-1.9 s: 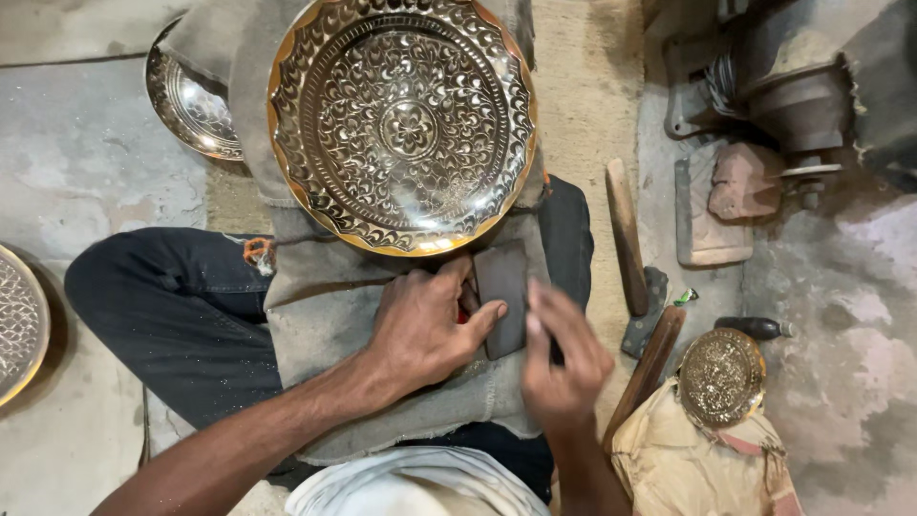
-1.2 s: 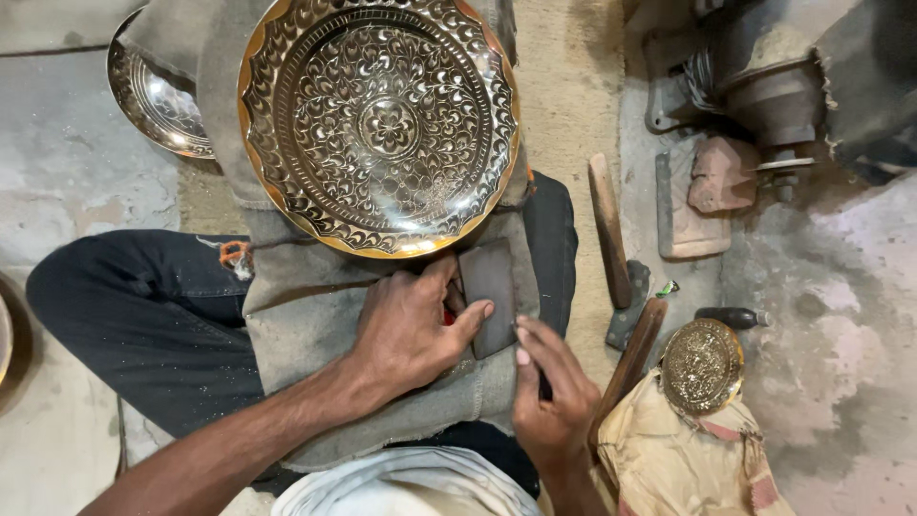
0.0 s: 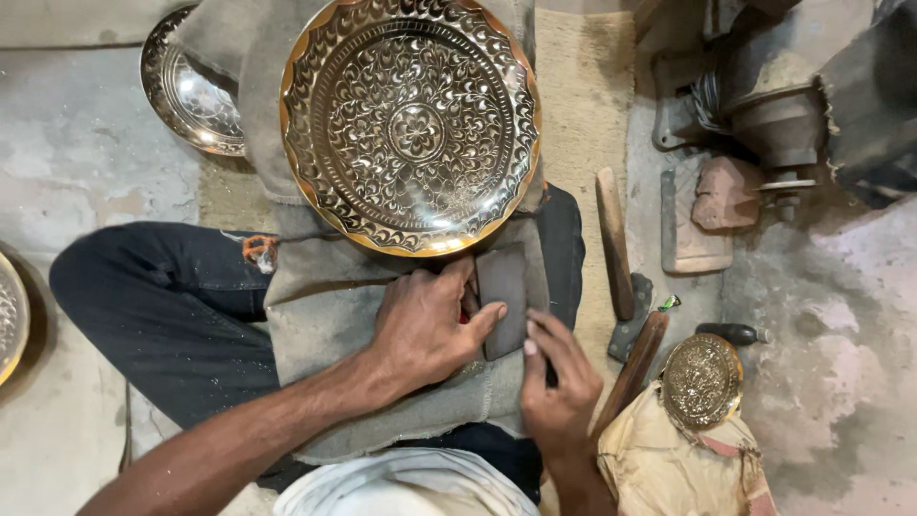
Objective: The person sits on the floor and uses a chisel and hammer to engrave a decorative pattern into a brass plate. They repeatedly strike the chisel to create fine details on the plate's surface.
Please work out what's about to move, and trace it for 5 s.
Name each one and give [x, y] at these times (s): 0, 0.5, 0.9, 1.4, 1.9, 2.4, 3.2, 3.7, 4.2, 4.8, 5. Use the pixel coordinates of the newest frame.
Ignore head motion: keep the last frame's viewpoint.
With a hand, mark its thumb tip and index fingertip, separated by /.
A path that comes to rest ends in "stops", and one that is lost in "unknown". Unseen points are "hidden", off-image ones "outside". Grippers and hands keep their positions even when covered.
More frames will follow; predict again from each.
thin metal engraving chisel: [547, 364] [548, 317] [536, 322] [494, 287] [462, 327] [457, 370] [468, 345] [488, 297] [478, 271] [492, 343] [494, 273]
left hand: [502, 315]/[469, 289] [502, 267]/[475, 249] [489, 271]/[466, 244] [444, 286]/[418, 263] [406, 292]/[384, 268] [399, 295]/[375, 273] [407, 274]/[384, 249] [437, 267]/[419, 240] [428, 257]/[410, 235] [435, 268]/[414, 242] [445, 268]/[425, 240]
right hand: [533, 335]/[532, 316] [535, 293]/[536, 272] [518, 283]/[519, 262] [480, 278]/[478, 258] [449, 299]/[443, 276] [440, 319]/[434, 301] [456, 297]/[449, 280] [475, 278]/[471, 257] [469, 268]/[463, 250] [474, 289]/[472, 269] [482, 270]/[480, 252]

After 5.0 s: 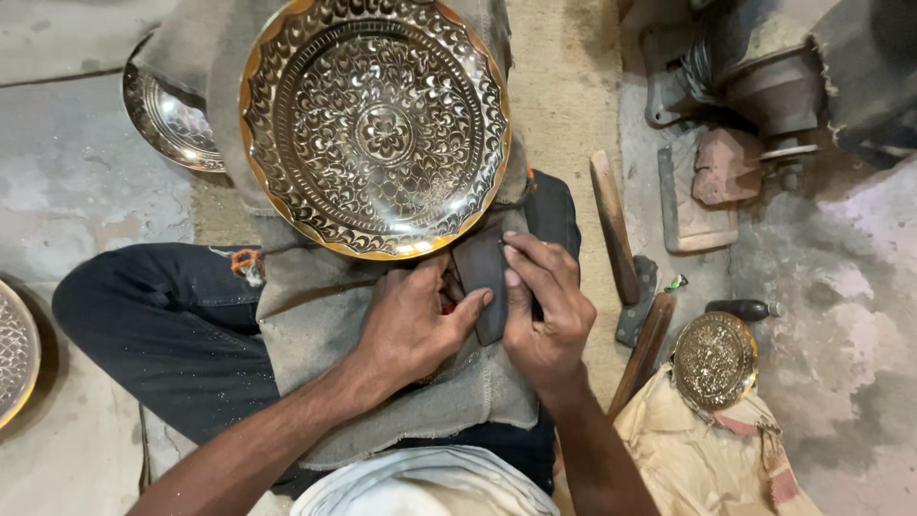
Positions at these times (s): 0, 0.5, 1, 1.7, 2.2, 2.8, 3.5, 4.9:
thin metal engraving chisel: [532, 298] [549, 321] [569, 345] [577, 268] [596, 280] [602, 293] [605, 325] [590, 322]
left hand: [485, 299]/[461, 272] [502, 301]/[475, 281] [515, 287]/[482, 271] [533, 255]/[508, 229] [550, 243]/[523, 220] [549, 250]/[517, 236] [550, 268]/[520, 251] [544, 279]/[514, 254]
right hand: [519, 296]/[517, 280] [530, 305]/[528, 286] [550, 306]/[546, 290] [561, 268]/[561, 248] [576, 262]/[576, 245] [578, 268]/[578, 247] [580, 290]/[580, 272] [571, 300]/[570, 278]

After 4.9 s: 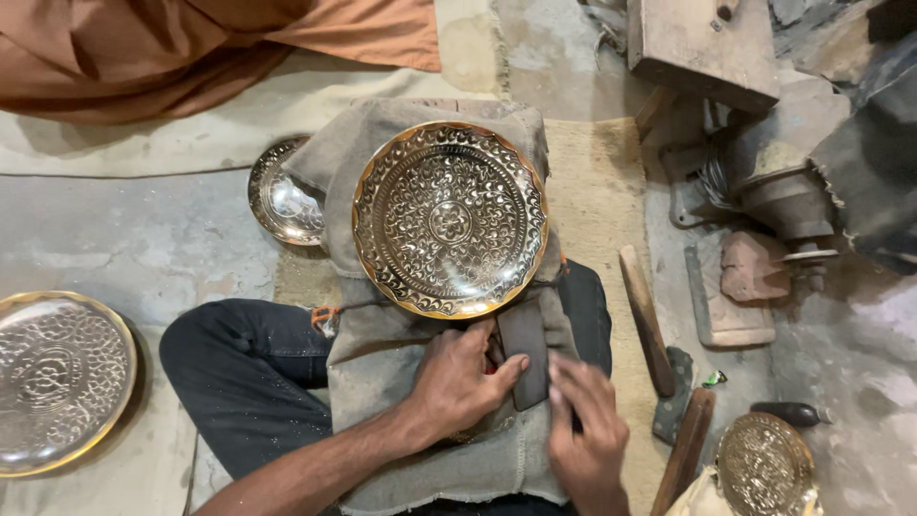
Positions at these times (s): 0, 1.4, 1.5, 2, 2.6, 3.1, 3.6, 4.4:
thin metal engraving chisel: [572, 411] [565, 371] [568, 386] [578, 423] [577, 412] [569, 381] [568, 370] [566, 375]
right hand: [555, 388]/[553, 366] [553, 364]/[549, 347] [556, 368]/[551, 350] [560, 393]/[557, 372] [557, 390]/[554, 370] [553, 369]/[554, 351] stops

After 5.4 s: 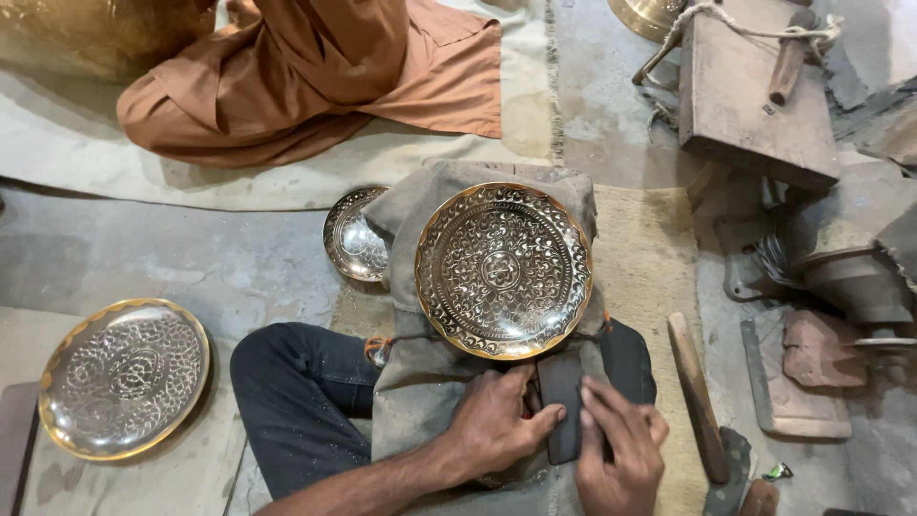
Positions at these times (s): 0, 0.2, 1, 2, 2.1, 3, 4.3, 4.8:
thin metal engraving chisel: [603, 437] [608, 478] [609, 471] [621, 484] [618, 450] [620, 449] [611, 443] [609, 450]
right hand: [588, 422]/[589, 404] [590, 442]/[589, 421] [588, 439]/[590, 418] [600, 447]/[598, 427] [601, 428]/[597, 415] [604, 432]/[603, 414] [598, 434]/[596, 417] [597, 435]/[592, 416]

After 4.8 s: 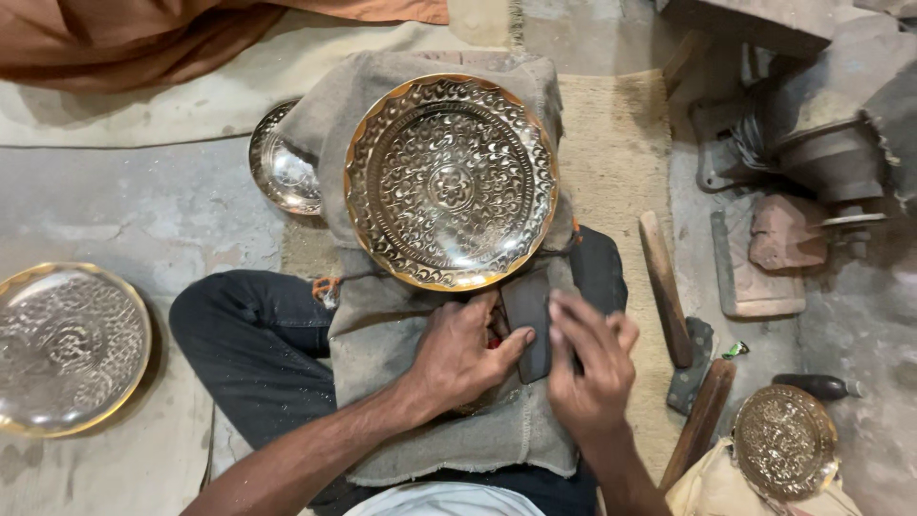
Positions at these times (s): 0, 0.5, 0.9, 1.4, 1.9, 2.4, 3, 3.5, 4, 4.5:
thin metal engraving chisel: [572, 353] [580, 384] [574, 369] [581, 400] [583, 416] [580, 390] [577, 346] [577, 369] [580, 406] [580, 413]
left hand: [530, 337]/[511, 307] [529, 339]/[513, 315] [528, 342]/[509, 315] [529, 344]/[510, 312] [527, 351]/[505, 330] [529, 350]/[502, 331] [533, 345]/[510, 310] [534, 342]/[507, 318] stops
right hand: [560, 340]/[555, 323] [559, 358]/[558, 335] [559, 346]/[557, 326] [560, 366]/[555, 347] [563, 371]/[559, 352] [562, 364]/[559, 341] [565, 338]/[563, 323] [559, 343]/[557, 325] [563, 371]/[560, 350] [560, 373]/[558, 360]

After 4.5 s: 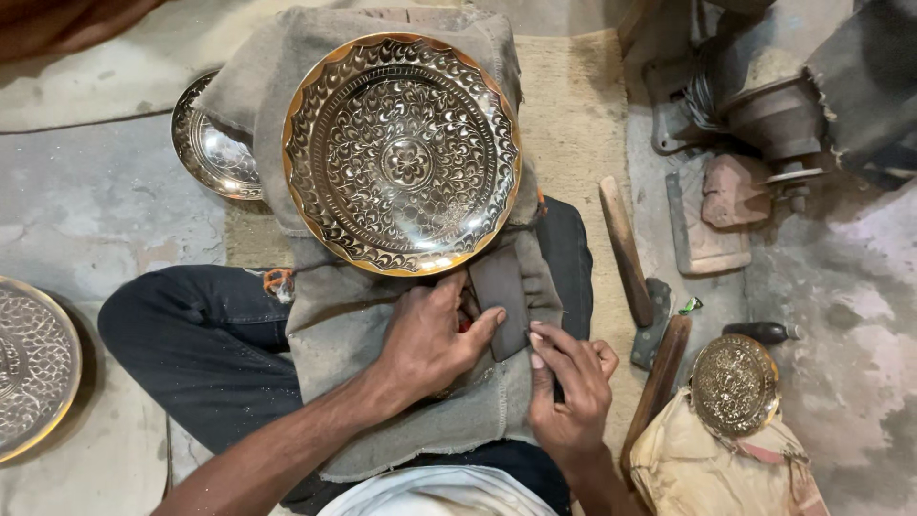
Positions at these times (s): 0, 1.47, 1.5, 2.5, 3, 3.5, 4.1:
thin metal engraving chisel: [553, 378] [543, 331] [541, 319] [551, 375] [544, 344] [536, 309] [543, 337]
right hand: [531, 341]/[529, 329] [531, 320]/[525, 304] [531, 316]/[526, 299] [528, 329]/[522, 312] [528, 320]/[524, 300] stops

